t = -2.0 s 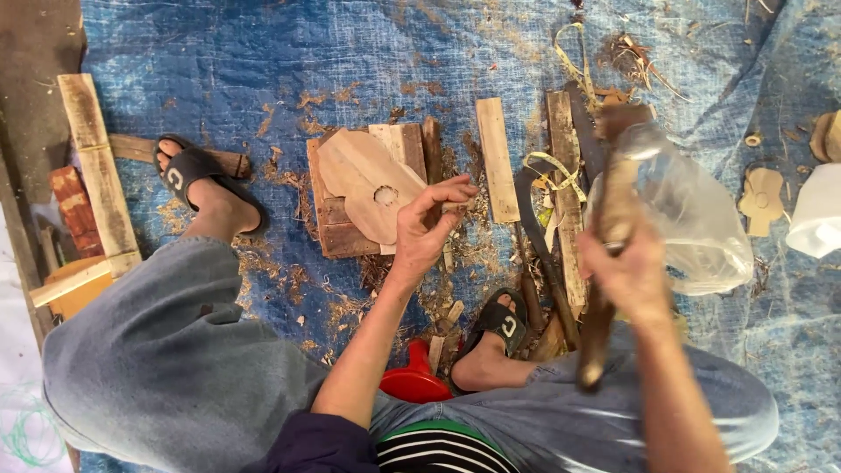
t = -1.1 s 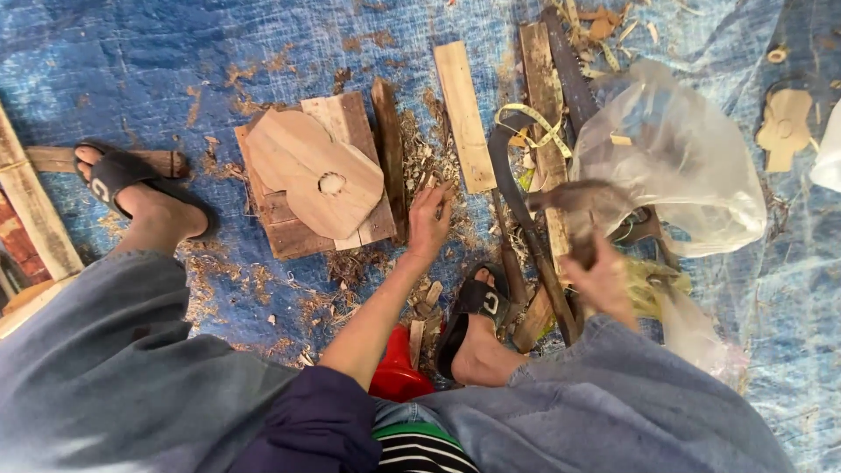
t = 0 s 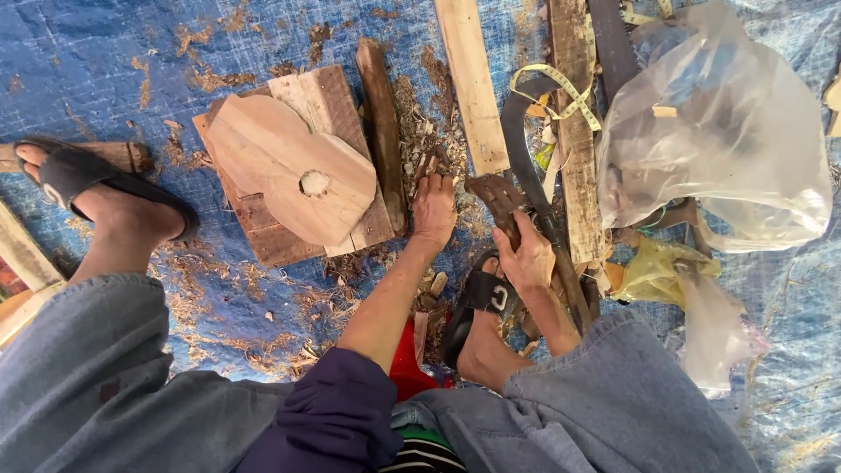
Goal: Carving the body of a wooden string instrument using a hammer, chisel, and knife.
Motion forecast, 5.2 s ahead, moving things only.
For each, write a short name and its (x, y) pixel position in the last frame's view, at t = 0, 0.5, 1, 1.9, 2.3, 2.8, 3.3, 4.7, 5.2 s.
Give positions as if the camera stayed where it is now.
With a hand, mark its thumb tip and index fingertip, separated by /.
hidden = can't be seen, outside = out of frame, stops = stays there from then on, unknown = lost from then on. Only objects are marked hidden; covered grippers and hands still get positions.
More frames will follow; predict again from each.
claw hammer with wooden handle: (514, 234) (517, 219) (494, 228) (508, 222) (506, 242) (502, 269) (511, 248) (478, 255) (486, 252)
small wooden bridge piece: (451, 184) (447, 182) (445, 185) (438, 188) (442, 211) (426, 359) (446, 223) (426, 196) (430, 201)
left hand: (447, 201)/(447, 184) (449, 199)/(440, 185) (450, 190)/(440, 183) (444, 199)/(436, 193) (446, 218)/(447, 218) (414, 353)/(419, 333) (453, 218)/(456, 217) (433, 208)/(437, 199) (435, 209)/(438, 199)
right hand: (494, 231)/(513, 212) (498, 214)/(512, 195) (474, 226)/(489, 209) (487, 223)/(506, 202) (498, 234)/(509, 233) (504, 249)/(510, 227) (502, 261)/(524, 240) (459, 258)/(472, 242) (466, 255)/(482, 248)

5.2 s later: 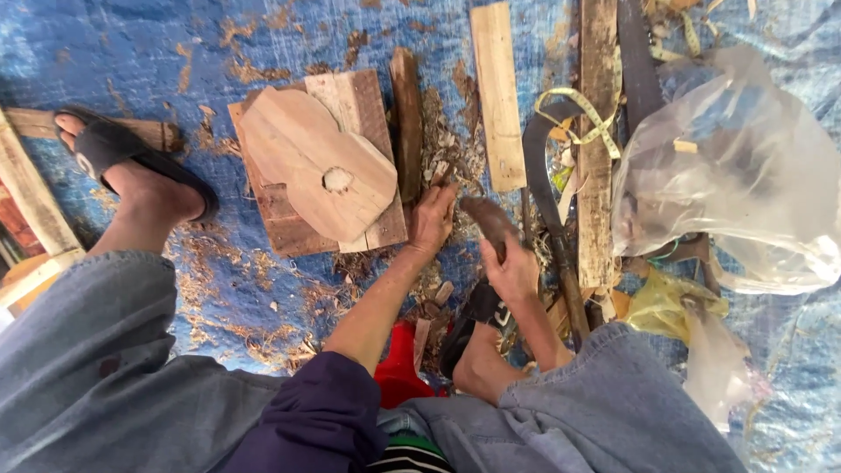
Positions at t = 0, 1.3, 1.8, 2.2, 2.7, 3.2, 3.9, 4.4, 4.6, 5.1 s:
claw hammer with wooden handle: (502, 244) (497, 227) (492, 244) (517, 268) (509, 392) stops
small wooden bridge piece: (451, 192) (450, 188) (448, 186) (480, 213) (499, 430) outside outside outside outside outside
left hand: (455, 200)/(458, 190) (451, 190)/(448, 173) (452, 200)/(459, 185) (482, 219)/(477, 192) (476, 434)/(498, 403) outside outside outside outside outside
right hand: (483, 245)/(499, 240) (468, 232)/(485, 229) (473, 243)/(488, 235) (507, 247)/(523, 239) (701, 417)/(684, 351) outside outside outside/(486, 446) outside outside

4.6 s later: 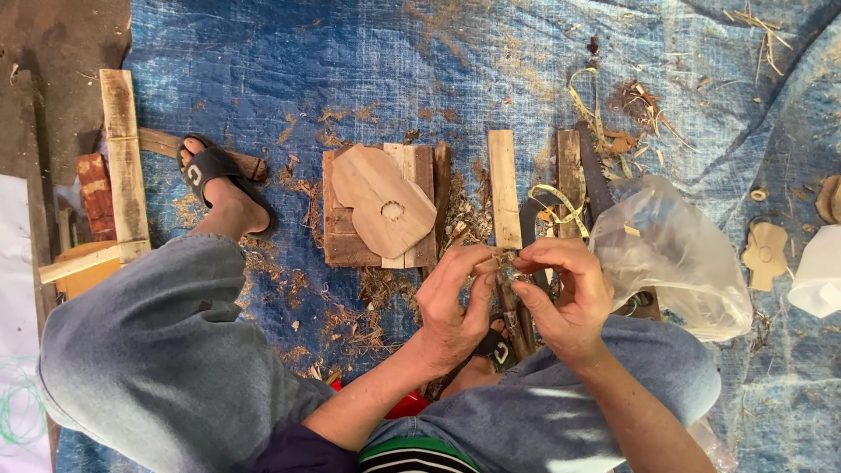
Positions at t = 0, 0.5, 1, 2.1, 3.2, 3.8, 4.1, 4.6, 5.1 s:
claw hammer with wooden handle: (510, 313) (510, 313) hidden (495, 306) (496, 283) (496, 293) (499, 301) stops
small wooden bridge piece: (503, 267) (508, 274) (502, 260) (461, 253) (456, 255) (485, 252) (493, 269) (475, 280) (393, 216)
left hand: (491, 266)/(496, 249) (507, 280)/(520, 275) (503, 268)/(512, 269) (457, 255)/(451, 238) (462, 274)/(461, 270) (479, 254)/(489, 244) (484, 262)/(501, 261) (465, 274)/(480, 287) (380, 225)/(374, 209)
right hand: (513, 276)/(537, 253) (510, 284)/(537, 257) (510, 269)/(519, 238) (489, 304)/(500, 286) (486, 288)/(499, 276) (486, 299)/(496, 282) (555, 254)/(557, 239) (519, 269)/(508, 248) (405, 211)/(403, 198)

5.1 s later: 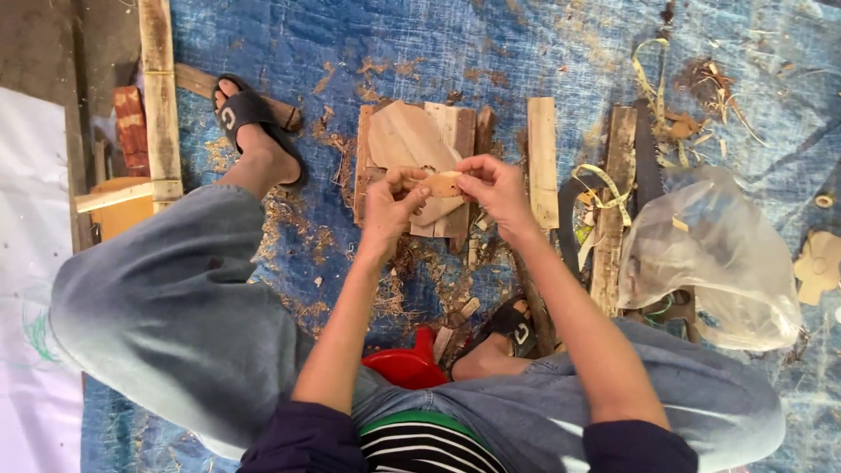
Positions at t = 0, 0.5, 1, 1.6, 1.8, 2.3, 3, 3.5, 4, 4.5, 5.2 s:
claw hammer with wooden handle: (531, 292) (531, 292) (531, 292) (531, 292) (531, 292) (527, 268) (521, 236) (501, 204) (487, 172) (473, 186) (482, 152)
left hand: (430, 192)/(425, 174) (439, 209)/(436, 196) (438, 211)/(438, 201) (446, 206)/(440, 197) (446, 206)/(441, 192) (448, 204)/(443, 196) (446, 197)/(441, 191) stops
right hand: (457, 180)/(457, 167) (460, 185)/(459, 177) (455, 186)/(454, 179) (455, 184)/(456, 178) (454, 185)/(456, 179) (502, 181)/(499, 177) (496, 238)/(506, 263) (490, 209)/(493, 201) (475, 185)/(478, 172) (461, 198)/(483, 225) (474, 169)/(481, 148)

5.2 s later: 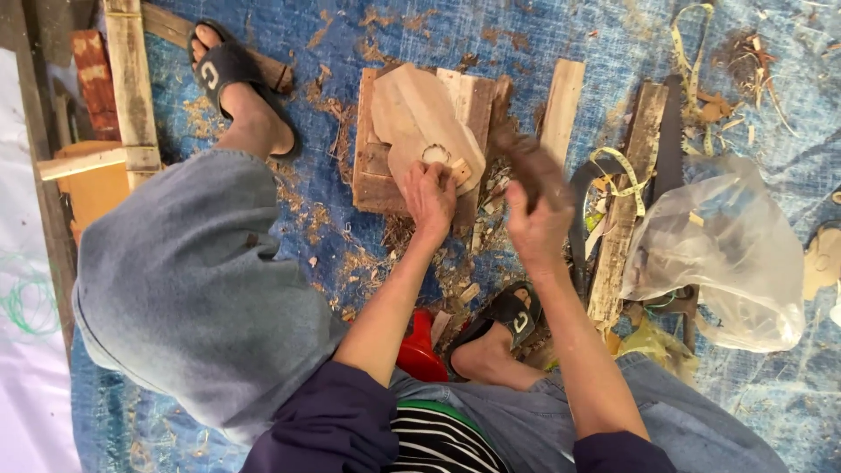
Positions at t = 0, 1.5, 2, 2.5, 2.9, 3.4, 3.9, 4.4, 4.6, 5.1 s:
claw hammer with wooden handle: (539, 177) (550, 210) (516, 209) (505, 194) (511, 184) (501, 191) (497, 187) (542, 223) (520, 249) (520, 277)
left hand: (452, 181)/(447, 177) (455, 189)/(449, 167) (454, 187)/(450, 172) (456, 184)/(451, 172) (456, 181)/(451, 170) (456, 181)/(451, 169) (454, 178)/(451, 170) (457, 183)/(468, 165) (453, 186)/(465, 166) (448, 184)/(449, 167)
right hand: (502, 172)/(507, 145) (537, 184)/(541, 201) (500, 197)/(506, 211) (491, 186)/(499, 197) (483, 183)/(495, 193) (482, 187)/(497, 191) (477, 183)/(493, 190) (528, 208)/(534, 213) (510, 227)/(508, 238) (515, 238)/(510, 254)

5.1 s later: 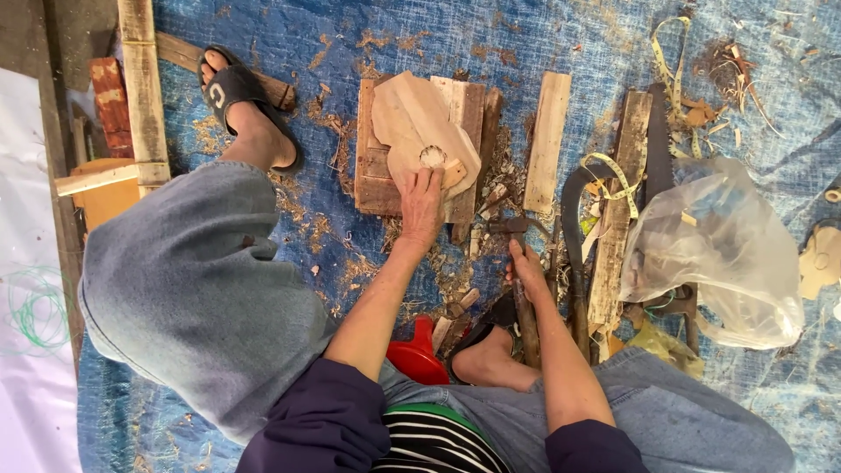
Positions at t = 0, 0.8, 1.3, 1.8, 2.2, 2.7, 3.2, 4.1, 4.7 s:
claw hammer with wooden handle: (520, 279) hidden hidden hidden hidden (558, 470) (558, 470) (558, 470) hidden
small wooden bridge piece: (452, 175) (447, 179) hidden hidden hidden hidden hidden (511, 193) (505, 200)
guitar-shaped wooden board with hole: (423, 135) (422, 141) (446, 144) (453, 147) (439, 148) (467, 152) (485, 122) (442, 145) (482, 138)
left hand: (443, 188)/(443, 171) (412, 180)/(388, 179) (444, 151)/(447, 143) (397, 153)/(389, 147) (442, 175)/(443, 161) (472, 184)/(463, 178) (468, 192)/(464, 180) (440, 192)/(432, 165) (498, 218)/(427, 137)
right hand: (513, 240)/(509, 256) (486, 180)/(479, 157) (485, 168)/(486, 156) (527, 183)/(522, 174) (513, 201)/(507, 187) (527, 204)/(525, 192) (551, 193)/(528, 193) (538, 235)/(572, 207) (503, 208)/(509, 194)

